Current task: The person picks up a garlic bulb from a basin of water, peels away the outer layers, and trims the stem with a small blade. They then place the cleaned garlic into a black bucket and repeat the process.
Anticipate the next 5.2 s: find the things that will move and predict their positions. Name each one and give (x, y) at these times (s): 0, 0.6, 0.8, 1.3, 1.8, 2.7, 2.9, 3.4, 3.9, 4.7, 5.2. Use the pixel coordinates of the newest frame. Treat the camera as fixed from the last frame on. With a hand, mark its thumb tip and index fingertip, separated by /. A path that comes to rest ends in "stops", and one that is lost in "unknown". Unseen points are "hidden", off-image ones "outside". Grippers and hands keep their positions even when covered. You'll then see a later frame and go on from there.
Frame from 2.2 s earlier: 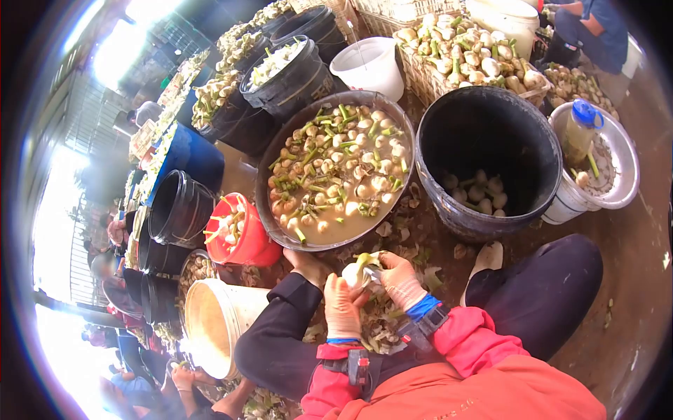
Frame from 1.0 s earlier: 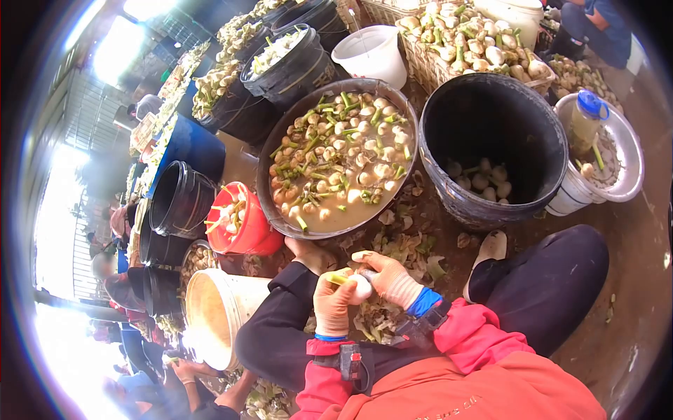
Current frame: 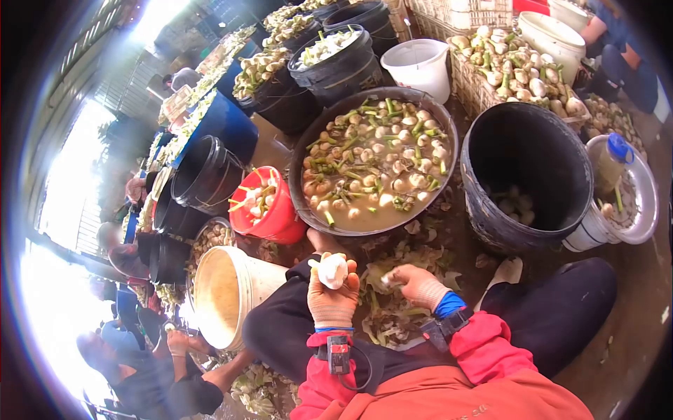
small metal blade: (388, 279) (391, 274) (397, 276) (395, 275) (400, 264) (409, 261) (414, 247) hidden hidden (399, 269) (398, 266)
garlic bulb with stem: (332, 271) (368, 279) (302, 266) hidden hidden hidden hidden hidden hidden hidden hidden
garlic bulb with stem: hidden hidden hidden hidden hidden (405, 196) (397, 206) (388, 270) (386, 280) (387, 271) (385, 269)
left hand: (311, 268)/(328, 258) (353, 273)/(361, 264) (274, 275)/(290, 254) (382, 202)/(378, 192) (384, 206)/(382, 210) (392, 204)/(389, 200) (389, 220)/(391, 218) (380, 262)/(386, 264) (395, 289)/(383, 264) (398, 280)/(375, 254) (383, 267)/(375, 251)
right hand: (404, 294)/(391, 284) (395, 277)/(386, 261) (406, 285)/(395, 272) (398, 281)/(393, 273) (403, 267)/(399, 265) (407, 259)/(404, 253) (410, 243)/(411, 231) (401, 270)/(389, 250) (389, 271)/(389, 253) (392, 267)/(394, 251) (393, 264)/(391, 252)

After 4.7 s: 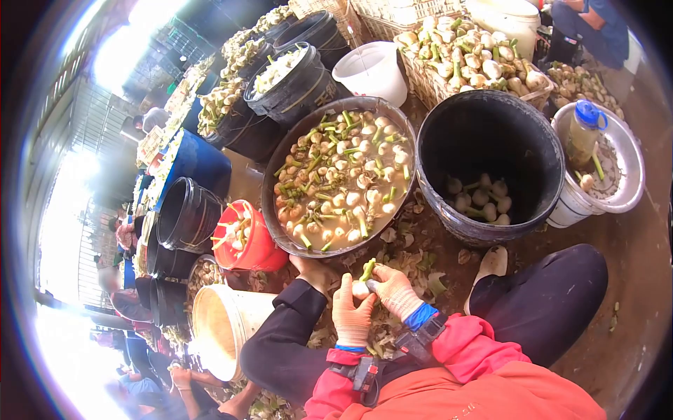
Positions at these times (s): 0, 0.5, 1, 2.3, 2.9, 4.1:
small metal blade: (372, 285) (369, 283) (374, 280) (395, 253) (374, 281) (376, 289)
garlic bulb with stem: (360, 289) (357, 287) (357, 285) (346, 294) (364, 287) hidden
left hand: (372, 296)/(345, 275) (354, 287)/(345, 271) (344, 279)/(358, 280) (332, 295)/(337, 287) (356, 291)/(354, 281) (283, 218)/(293, 217)
right hand: (364, 284)/(364, 268) (363, 282)/(361, 270) (370, 279)/(365, 266) (384, 258)/(381, 244) (372, 280)/(368, 266) (386, 297)/(370, 286)

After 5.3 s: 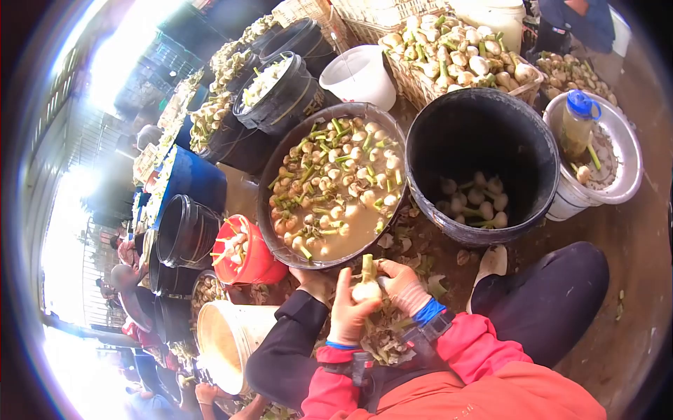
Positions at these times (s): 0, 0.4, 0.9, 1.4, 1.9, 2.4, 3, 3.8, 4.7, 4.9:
small metal blade: (383, 281) (369, 286) (372, 287) (366, 295) (361, 303) (355, 310) (394, 276) (380, 286) (386, 270) (379, 277)
garlic bulb with stem: (366, 292) (356, 299) (349, 291) (334, 319) (346, 305) (340, 310) (302, 314) hidden hidden hidden
garlic bulb with stem: hidden hidden hidden hidden hidden hidden hidden hidden (374, 284) (359, 282)
left hand: (371, 298)/(356, 271) (345, 302)/(354, 291) (341, 295)/(336, 285) (318, 310)/(321, 303) (351, 296)/(337, 300) (333, 298)/(329, 301) (288, 309)/(299, 298) (357, 206)/(349, 208) (382, 289)/(366, 265) (345, 284)/(357, 274)
right hand: (379, 279)/(370, 264) (363, 285)/(357, 273) (365, 286)/(359, 273) (394, 271)/(392, 261) (364, 304)/(356, 290) (357, 307)/(354, 286) (391, 280)/(389, 266) (383, 286)/(377, 280) (378, 270)/(374, 260) (376, 277)/(367, 262)

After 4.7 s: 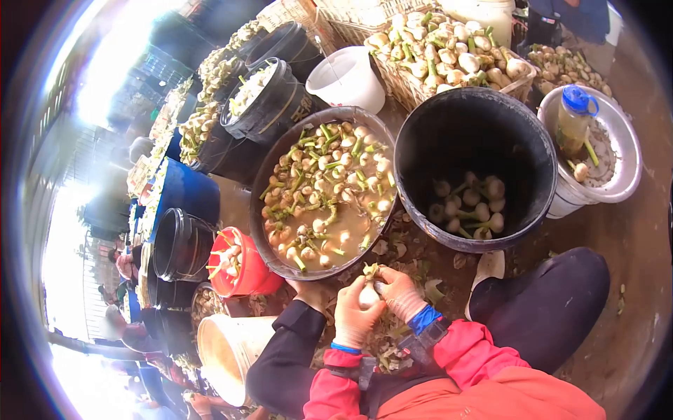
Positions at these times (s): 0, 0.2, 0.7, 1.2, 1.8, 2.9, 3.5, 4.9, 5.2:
small metal blade: (380, 281) (373, 289) (375, 286) (371, 298) (364, 306) (366, 311) (372, 306) (370, 317) (378, 320)
garlic bulb with stem: (368, 296) (353, 295) (355, 298) (353, 308) (349, 323) (295, 312) hidden hidden hidden
left hand: (377, 301)/(360, 278) (338, 299)/(350, 287) (333, 297)/(360, 299) (354, 312)/(350, 299) (358, 337)/(344, 300) (280, 323)/(290, 311) (359, 240)/(349, 233) (375, 330)/(337, 300) (364, 340)/(339, 308)
right hand: (371, 282)/(367, 272) (369, 290)/(359, 275) (371, 288)/(364, 273) (365, 296)/(360, 288) (358, 310)/(350, 296) (370, 312)/(358, 304) (372, 305)/(365, 297) (363, 320)/(358, 305) (369, 323)/(365, 309)

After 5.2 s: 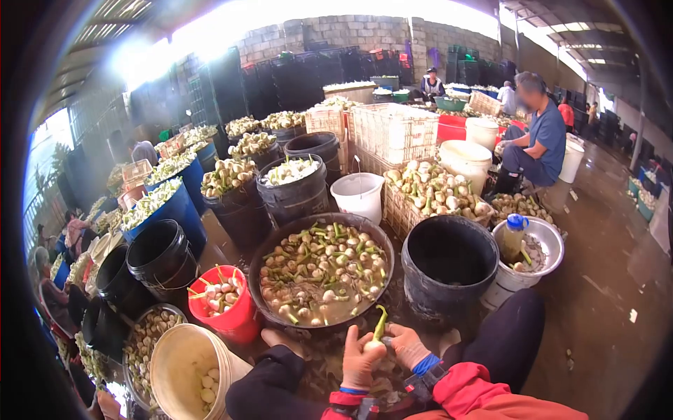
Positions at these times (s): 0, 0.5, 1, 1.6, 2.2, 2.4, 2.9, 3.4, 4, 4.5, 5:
small metal blade: (387, 340) (373, 339) (376, 335) (380, 339) (374, 347) (377, 342) (364, 358) (369, 350) (384, 331) (376, 346) (377, 342)
garlic bulb with long curved stem: (373, 348) (363, 346) (361, 342) (383, 352) (366, 354) (355, 355) (364, 357) (354, 357) (344, 352) (293, 343) (171, 333)
left hand: (378, 350)/(356, 330) (376, 351)/(347, 334) (349, 343)/(357, 342) (380, 354)/(384, 347) (366, 348)/(353, 341) (343, 347)/(349, 348) (359, 348)/(360, 349) (337, 347)/(346, 343) (324, 348)/(338, 342) (277, 335)/(281, 335) (182, 330)/(171, 326)
right hand: (380, 341)/(376, 333) (371, 334)/(368, 334) (372, 336)/(367, 330) (375, 335)/(372, 334) (371, 345)/(365, 338) (372, 339)/(368, 333) (370, 353)/(360, 344) (367, 347)/(362, 339) (381, 329)/(377, 323) (375, 347)/(369, 341) (374, 340)/(370, 336)

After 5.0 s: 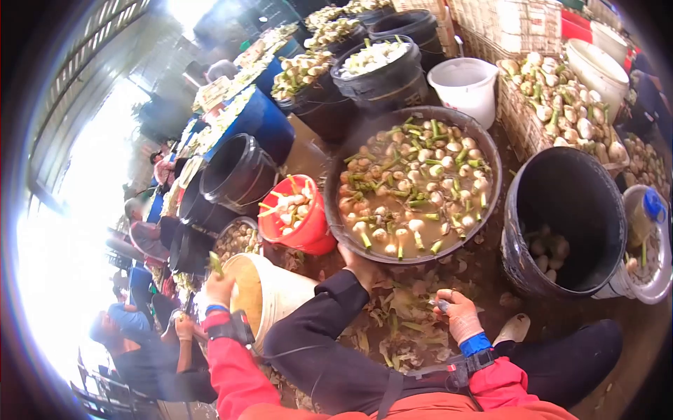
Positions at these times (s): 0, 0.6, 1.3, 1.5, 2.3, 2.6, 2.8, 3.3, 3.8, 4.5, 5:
small metal blade: (442, 306) (442, 297) (451, 296) (446, 302) (441, 310) (439, 314) (440, 313) (441, 312) (433, 333) (426, 315) (428, 315)
garlic bulb with stem: hidden hidden (445, 305) (432, 310) (430, 321) (424, 309) (443, 310) (434, 314) (416, 318) (409, 310) (414, 314)
left hand: (229, 272)/(220, 267) (409, 252)/(403, 239) (449, 309)/(447, 295) (438, 317)/(430, 297) (438, 326)/(431, 310) (405, 309)/(420, 306) (434, 325)/(425, 302) (422, 315)/(430, 314) (405, 322)/(412, 306) (412, 318)/(403, 304) (423, 324)/(409, 306)
right hand: (439, 302)/(438, 295) (441, 293)/(439, 287) (451, 293)/(455, 278) (440, 299)/(442, 283) (433, 301)/(432, 289) (436, 315)/(432, 307) (438, 305)/(437, 302) (443, 307)/(440, 298) (428, 332)/(419, 321) (429, 315)/(424, 296) (427, 313)/(425, 294)

